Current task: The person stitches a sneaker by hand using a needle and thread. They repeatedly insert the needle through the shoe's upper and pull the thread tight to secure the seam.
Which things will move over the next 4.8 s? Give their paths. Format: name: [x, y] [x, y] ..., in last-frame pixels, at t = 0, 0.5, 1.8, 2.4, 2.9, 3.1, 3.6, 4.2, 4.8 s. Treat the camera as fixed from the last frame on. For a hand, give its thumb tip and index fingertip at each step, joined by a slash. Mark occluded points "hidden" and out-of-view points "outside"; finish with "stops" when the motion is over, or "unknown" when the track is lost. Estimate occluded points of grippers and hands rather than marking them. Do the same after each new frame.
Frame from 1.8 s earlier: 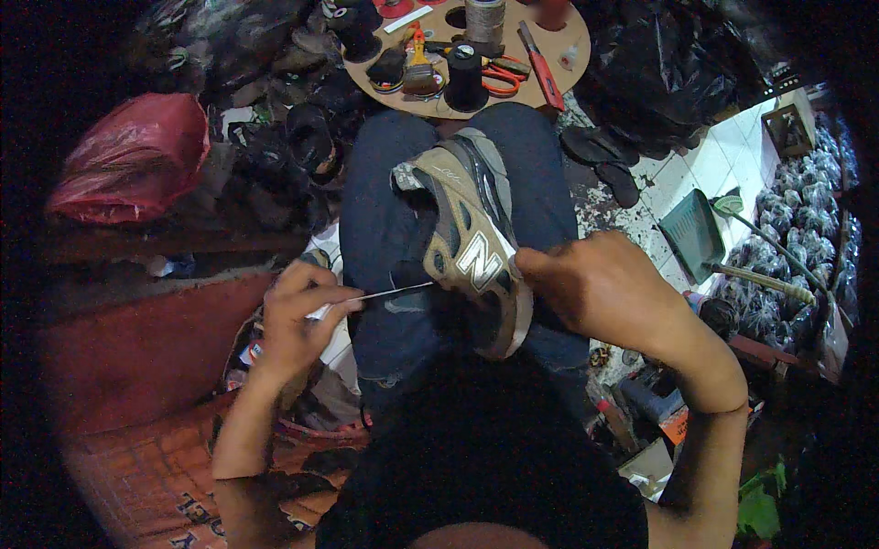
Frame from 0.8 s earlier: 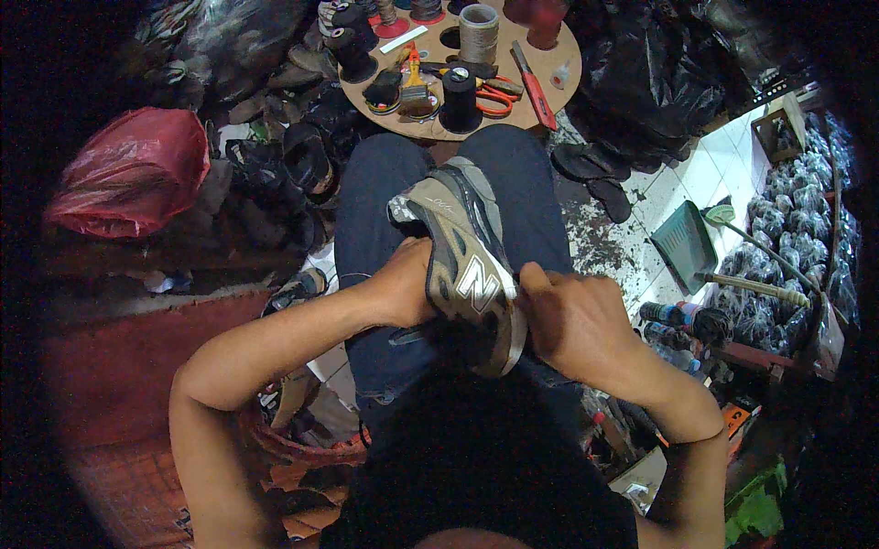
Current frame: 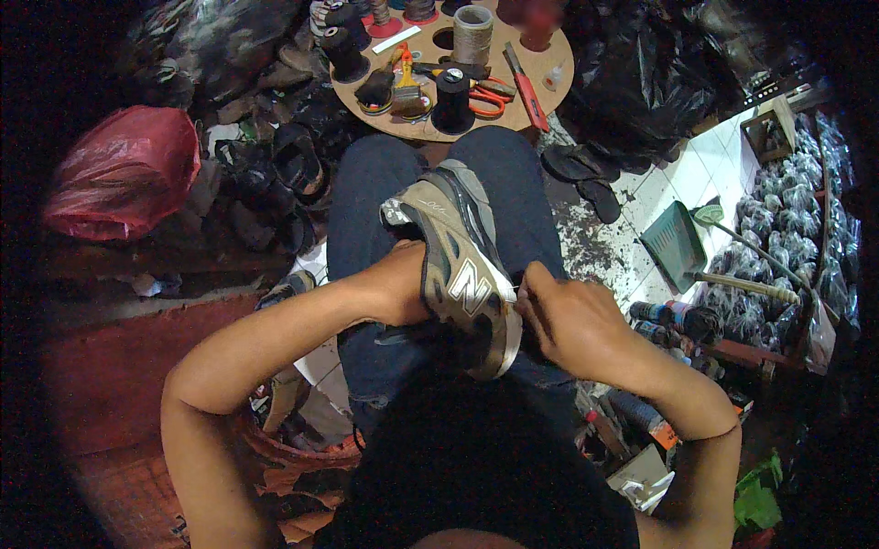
tan and grey sneaker: [460, 266] [458, 265] [458, 261] [450, 260] [437, 264] [429, 263] [433, 267] [424, 276] [427, 273]
yellow-handled stitching awl: [522, 301] [581, 330] [588, 321] [535, 283] [521, 294] [520, 290] [529, 294] [514, 322] [508, 320]
stitching thread: hidden [537, 308] [540, 284] [390, 277] [354, 279] [337, 288] [502, 303] [521, 299] [516, 295]
left hand: [455, 313]/[477, 279] [441, 287]/[455, 259] [409, 277]/[408, 257] [377, 275]/[334, 286] [319, 273]/[312, 271] [284, 283]/[275, 275] [422, 281]/[420, 258] [415, 328]/[437, 268] [417, 321]/[442, 266]
right hand: [525, 306]/[537, 290] [586, 349]/[620, 341] [636, 263]/[622, 283] [481, 314]/[528, 318] [471, 333]/[504, 327] [462, 343]/[494, 333] [476, 348]/[499, 334] [541, 348]/[523, 317] [544, 348]/[515, 326]

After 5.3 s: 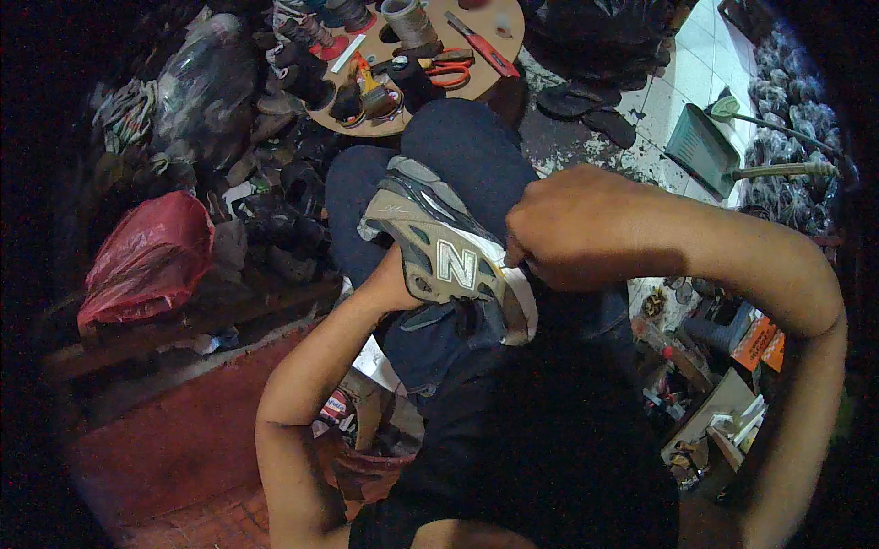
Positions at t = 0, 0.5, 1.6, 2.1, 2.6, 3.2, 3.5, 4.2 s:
yellow-handled stitching awl: hidden hidden [617, 264] [569, 231] [615, 188] [554, 249] [540, 242] [552, 238]
stitching thread: hidden hidden [558, 261] [531, 250] [531, 248] [529, 270] [524, 258] [377, 274]
left hand: [452, 296]/[459, 234] [473, 294]/[472, 231] [461, 290]/[452, 218] [441, 259]/[442, 230] [397, 230]/[417, 220] [409, 273]/[419, 263] [425, 275]/[429, 260] [351, 280]/[341, 290]
right hand: [546, 254]/[528, 254] [539, 257]/[535, 260] [617, 330]/[656, 288] [594, 298]/[594, 249] [612, 199]/[592, 160] [509, 303]/[553, 277] [491, 292]/[551, 277] [506, 290]/[532, 277]

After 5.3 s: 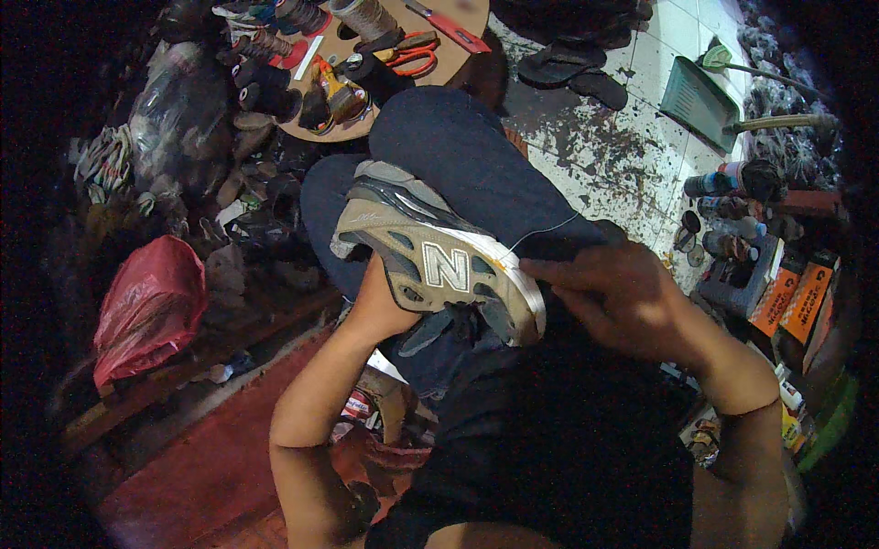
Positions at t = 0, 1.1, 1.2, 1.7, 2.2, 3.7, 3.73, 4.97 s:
yellow-handled stitching awl: [532, 273] hidden hidden hidden hidden [532, 235] [526, 234] [535, 280]
stitching thread: [544, 231] hidden hidden [550, 229] [551, 220] [552, 198] [552, 201] [553, 239]
left hand: [448, 294]/[435, 236] [468, 289]/[464, 250] [469, 289]/[463, 250] [466, 285]/[465, 243] [448, 287]/[447, 235] [394, 285]/[373, 284] [393, 284]/[370, 288] [397, 262]/[393, 248]
right hand: [570, 295]/[534, 269] [542, 269]/[540, 265] [534, 273]/[532, 267] [547, 281]/[531, 265] [532, 278]/[560, 253] [506, 291]/[545, 270] [501, 294]/[544, 270] [564, 301]/[534, 273]

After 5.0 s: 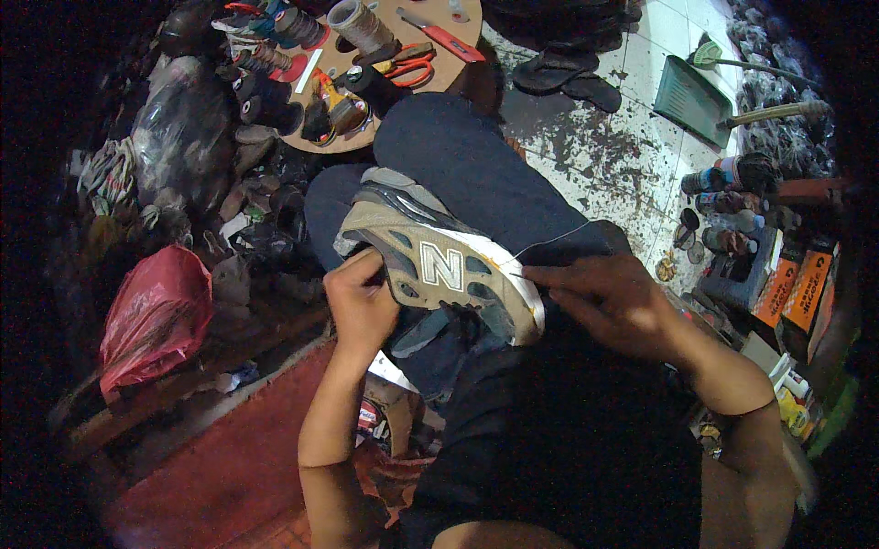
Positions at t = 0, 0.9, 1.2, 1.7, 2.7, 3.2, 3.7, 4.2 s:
yellow-handled stitching awl: [536, 279] hidden hidden hidden [636, 147] [572, 256] [540, 245] [537, 239]
stitching thread: [552, 239] hidden hidden [556, 230] [543, 241] [547, 263] [527, 223] [530, 217]
left hand: [401, 267]/[397, 253] [474, 284]/[477, 249] [472, 275]/[467, 243] [460, 287]/[471, 253] [362, 273]/[355, 282] [400, 287]/[391, 275] [417, 295]/[394, 299] [337, 295]/[321, 322]
right hand: [565, 298]/[535, 272] [562, 266]/[536, 263] [527, 282]/[512, 271] [537, 278]/[546, 262] [647, 179]/[620, 174] [564, 294]/[554, 269] [501, 308]/[534, 281] [505, 304]/[537, 283]

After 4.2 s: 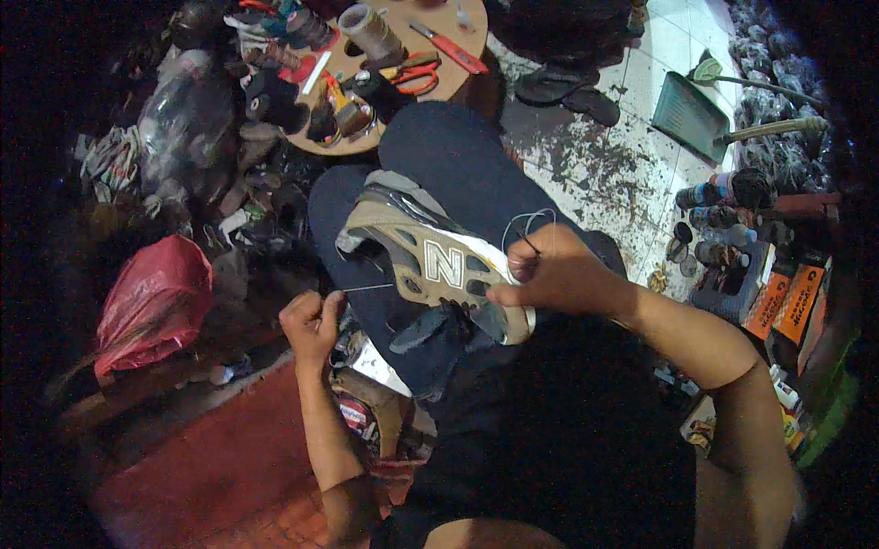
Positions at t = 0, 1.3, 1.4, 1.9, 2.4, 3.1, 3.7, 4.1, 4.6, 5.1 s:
yellow-handled stitching awl: [530, 244] [535, 285] hidden hidden hidden [568, 237] [549, 253] [535, 265] [524, 272] [646, 224]
stitching thread: [525, 224] [559, 259] [543, 262] [568, 256] [594, 249] [542, 257] [536, 276] [561, 232] [368, 292] [556, 261]
left hand: [334, 292]/[317, 318] [449, 285]/[443, 239] [453, 281]/[454, 243] [465, 293]/[480, 257] [460, 292]/[474, 254] [409, 285]/[403, 280] [373, 282]/[364, 281] [408, 291]/[395, 278] [335, 294]/[317, 315] [294, 330]/[302, 328]
right hand: [497, 305]/[529, 287] [566, 303]/[536, 281] [563, 288]/[538, 277] [531, 290]/[518, 283] [540, 285]/[546, 274] [588, 299]/[593, 240] [556, 319]/[548, 281] [510, 305]/[546, 286] [499, 307]/[529, 290] [642, 216]/[631, 212]

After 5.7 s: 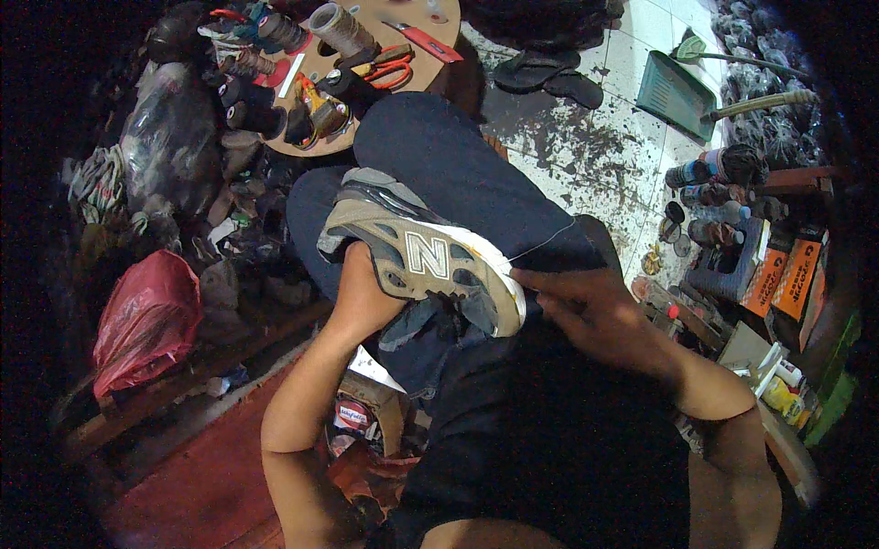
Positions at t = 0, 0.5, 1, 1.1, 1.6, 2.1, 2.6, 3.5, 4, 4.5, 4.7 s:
yellow-handled stitching awl: [522, 281] hidden hidden hidden [591, 233] [684, 133] [590, 244] [515, 241] [545, 278] [531, 288] [535, 281]
stitching thread: [544, 242] [549, 239] [554, 237] [549, 241] [542, 249] [542, 249] [537, 272] [340, 284] [540, 240] stops
left hand: [423, 280]/[418, 244] [443, 292]/[463, 265] [440, 291]/[459, 263] [436, 290]/[455, 261] [389, 277]/[379, 273] [291, 278]/[295, 286] [396, 295]/[389, 281] [298, 282]/[283, 313] [349, 301]/[342, 299] [414, 281]/[421, 256] [420, 284]/[445, 258]
right hand: [546, 303]/[519, 279] [545, 282]/[526, 280] [532, 286]/[528, 271] [529, 288]/[527, 271] [593, 308]/[614, 246] [736, 88]/[649, 54] [555, 253]/[544, 271] [490, 301]/[520, 286] [571, 299]/[542, 267] [553, 306]/[524, 283] [563, 290]/[531, 276]

